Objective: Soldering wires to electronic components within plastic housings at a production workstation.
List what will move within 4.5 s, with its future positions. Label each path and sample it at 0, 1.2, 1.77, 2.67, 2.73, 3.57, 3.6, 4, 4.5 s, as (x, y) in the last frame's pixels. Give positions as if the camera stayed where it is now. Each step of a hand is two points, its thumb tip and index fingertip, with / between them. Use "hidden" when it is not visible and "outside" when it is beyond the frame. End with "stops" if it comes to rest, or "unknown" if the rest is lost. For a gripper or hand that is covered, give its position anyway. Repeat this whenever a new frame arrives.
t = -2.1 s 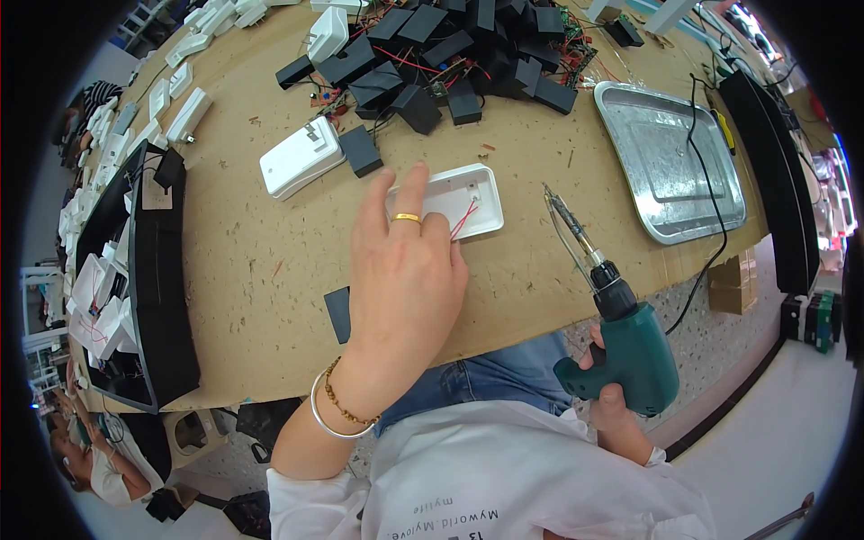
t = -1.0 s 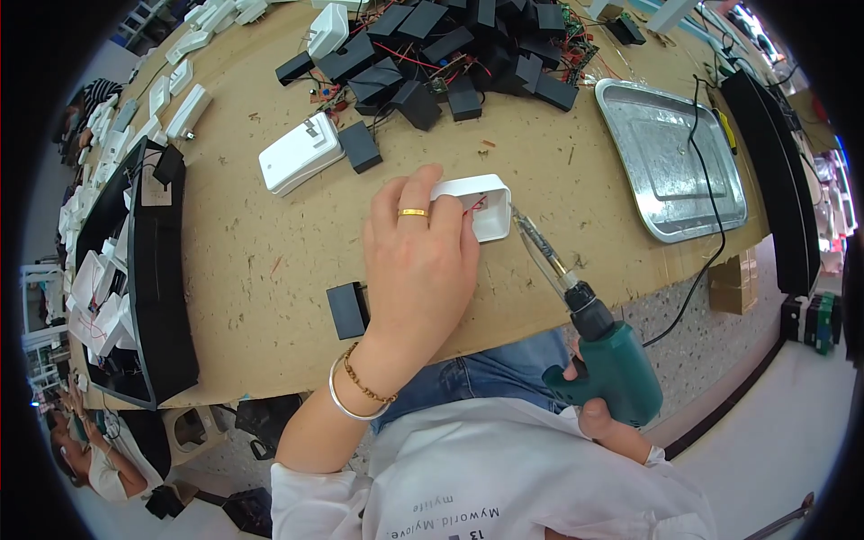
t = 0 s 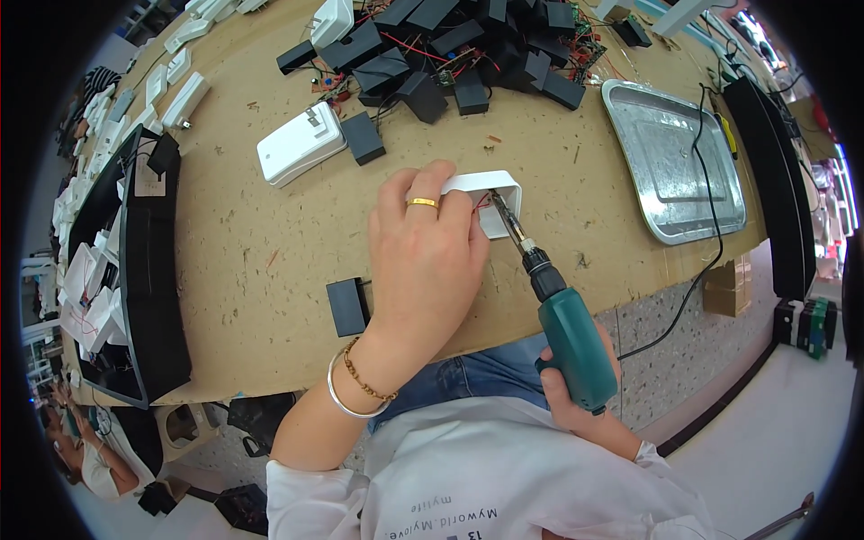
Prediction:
green soldering gun: (571, 335) (576, 342) (580, 341) (584, 336) (584, 336) (672, 334) (674, 329) (670, 283) (655, 256)
white plastic housing: (475, 204) hidden hidden hidden (480, 204) (466, 207) (465, 207) (180, 182) hidden
black module with wired circuit board: (347, 306) (347, 306) (347, 306) (347, 306) (347, 306) (347, 306) (347, 306) (374, 283) hidden
right hand: (534, 372)/(555, 331) (539, 376)/(558, 333) (540, 373)/(553, 351) (543, 370)/(553, 354) (543, 370)/(554, 354) (647, 376)/(625, 315) (650, 370)/(626, 310) (658, 326)/(628, 273) (648, 292)/(621, 256)

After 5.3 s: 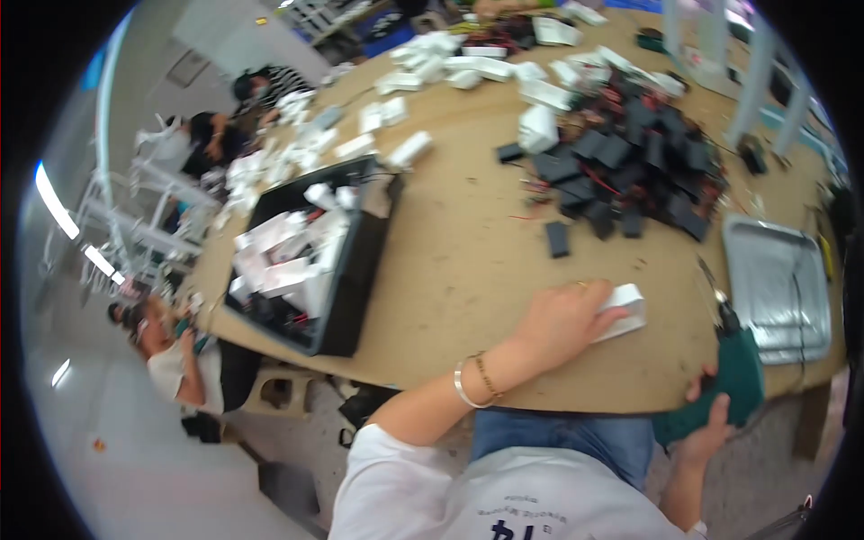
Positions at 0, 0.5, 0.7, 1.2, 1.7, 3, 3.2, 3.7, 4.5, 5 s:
green soldering gun: (737, 367) (736, 374) (737, 376) (738, 372) (740, 374) (752, 376) (738, 367) (723, 421) (664, 446) (668, 439)
black module with wired circuit board: (558, 239) (565, 232) (535, 233) (445, 295) hidden (520, 340) stops
left hand: (620, 314)/(604, 296) (590, 237)/(569, 221) (534, 244)/(522, 231) (461, 303)/(451, 285) (493, 280)/(480, 255) (538, 304)/(537, 297) (521, 311)/(520, 305) (609, 342)/(603, 341) stops
right hand: (722, 394)/(709, 369) (723, 399)/(712, 369) (722, 403)/(714, 371) (726, 400)/(719, 368) (727, 400)/(719, 370) (749, 395)/(734, 359) (730, 391)/(713, 367) (701, 453)/(696, 405) (630, 468)/(654, 431) (635, 460)/(655, 428)

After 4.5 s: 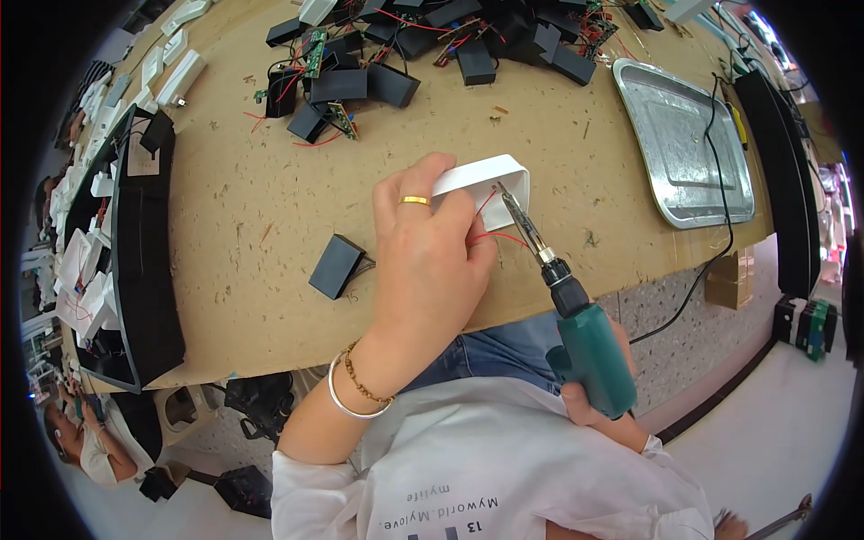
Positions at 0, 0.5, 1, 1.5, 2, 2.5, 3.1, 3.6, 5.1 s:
green soldering gun: (590, 347) (592, 336) (597, 338) (596, 338) (594, 339) (604, 336) (605, 335) (605, 334) (599, 350)
left hand: (467, 230)/(464, 216) (471, 229)/(464, 224) (470, 231)/(467, 217) (472, 234)/(467, 228) (474, 233)/(475, 205) (475, 231)/(475, 206) (475, 233)/(476, 208) (475, 232)/(476, 208) (473, 213)/(465, 213)

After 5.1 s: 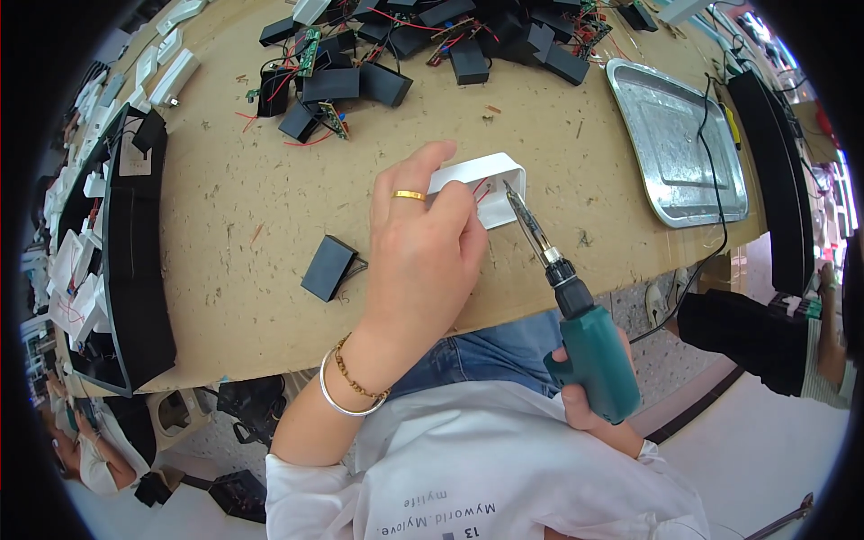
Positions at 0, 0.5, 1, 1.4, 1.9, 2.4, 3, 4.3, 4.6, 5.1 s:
green soldering gun: (594, 351) (585, 337) (588, 331) (588, 332) (590, 331) (601, 351) (641, 355) (586, 335) stops
right hand: (556, 387)/(563, 345) (545, 374)/(558, 324) (545, 365)/(552, 341) (549, 367)/(556, 339) (548, 365)/(555, 344) (562, 389)/(568, 352) (597, 402)/(597, 332) (550, 371)/(557, 340) (553, 369)/(559, 340) (550, 368)/(559, 329)

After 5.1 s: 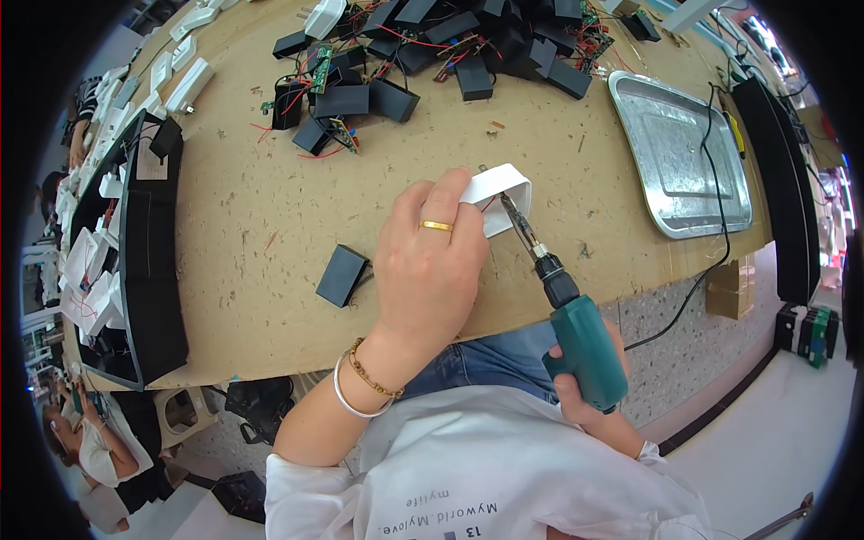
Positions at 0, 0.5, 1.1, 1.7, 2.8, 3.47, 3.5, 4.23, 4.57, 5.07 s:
green soldering gun: (585, 340) (582, 337) (581, 339) (579, 336) (621, 380) (597, 370) (594, 367) (578, 342) (588, 340) (619, 386)
white plastic housing: (489, 201) (488, 201) (487, 199) (487, 197) (465, 212) (477, 210) (478, 210) (479, 200) (476, 209) (475, 212)
left hand: (465, 227)/(459, 222) (464, 223)/(459, 222) (463, 221)/(458, 219) (461, 213)/(458, 213) (460, 245)/(460, 241) (457, 233)/(454, 230) (459, 235)/(454, 232) (456, 224)/(452, 218) (455, 225)/(449, 220) (470, 262)/(481, 248)
right hand: (550, 376)/(561, 338) (542, 376)/(564, 325) (542, 375)/(564, 324) (538, 373)/(562, 322) (575, 420)/(592, 360) (559, 405)/(577, 348) (558, 403)/(577, 346) (542, 381)/(567, 327) (554, 380)/(572, 326) (578, 424)/(592, 357)

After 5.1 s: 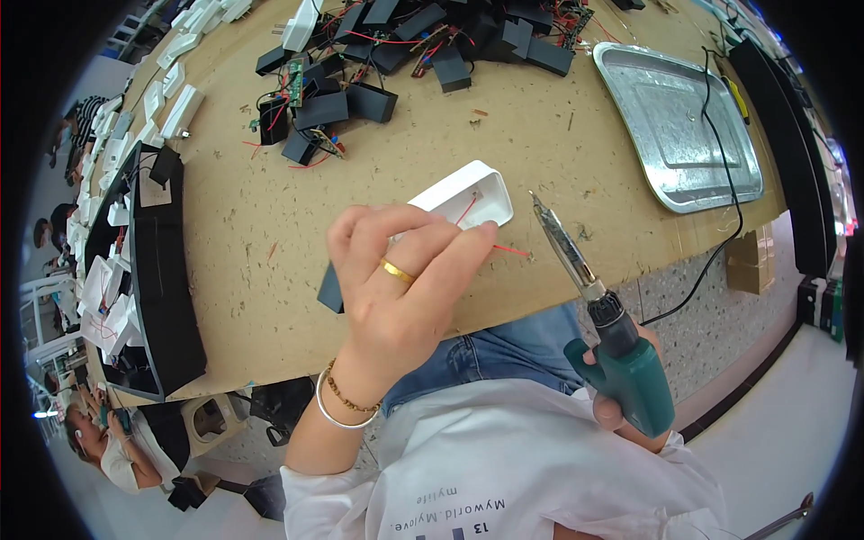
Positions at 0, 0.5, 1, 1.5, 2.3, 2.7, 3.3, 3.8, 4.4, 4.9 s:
green soldering gun: (630, 374) (600, 359) (586, 332) (580, 327) (578, 316) stops
left hand: (460, 256)/(467, 241) (453, 229)/(446, 224) (460, 228)/(454, 219) (451, 214)/(444, 210) (442, 211)/(435, 208) stops
right hand: (588, 415)/(601, 344) (577, 399)/(583, 335) (556, 367)/(570, 314) (548, 360)/(570, 309) (544, 354)/(566, 304) stops

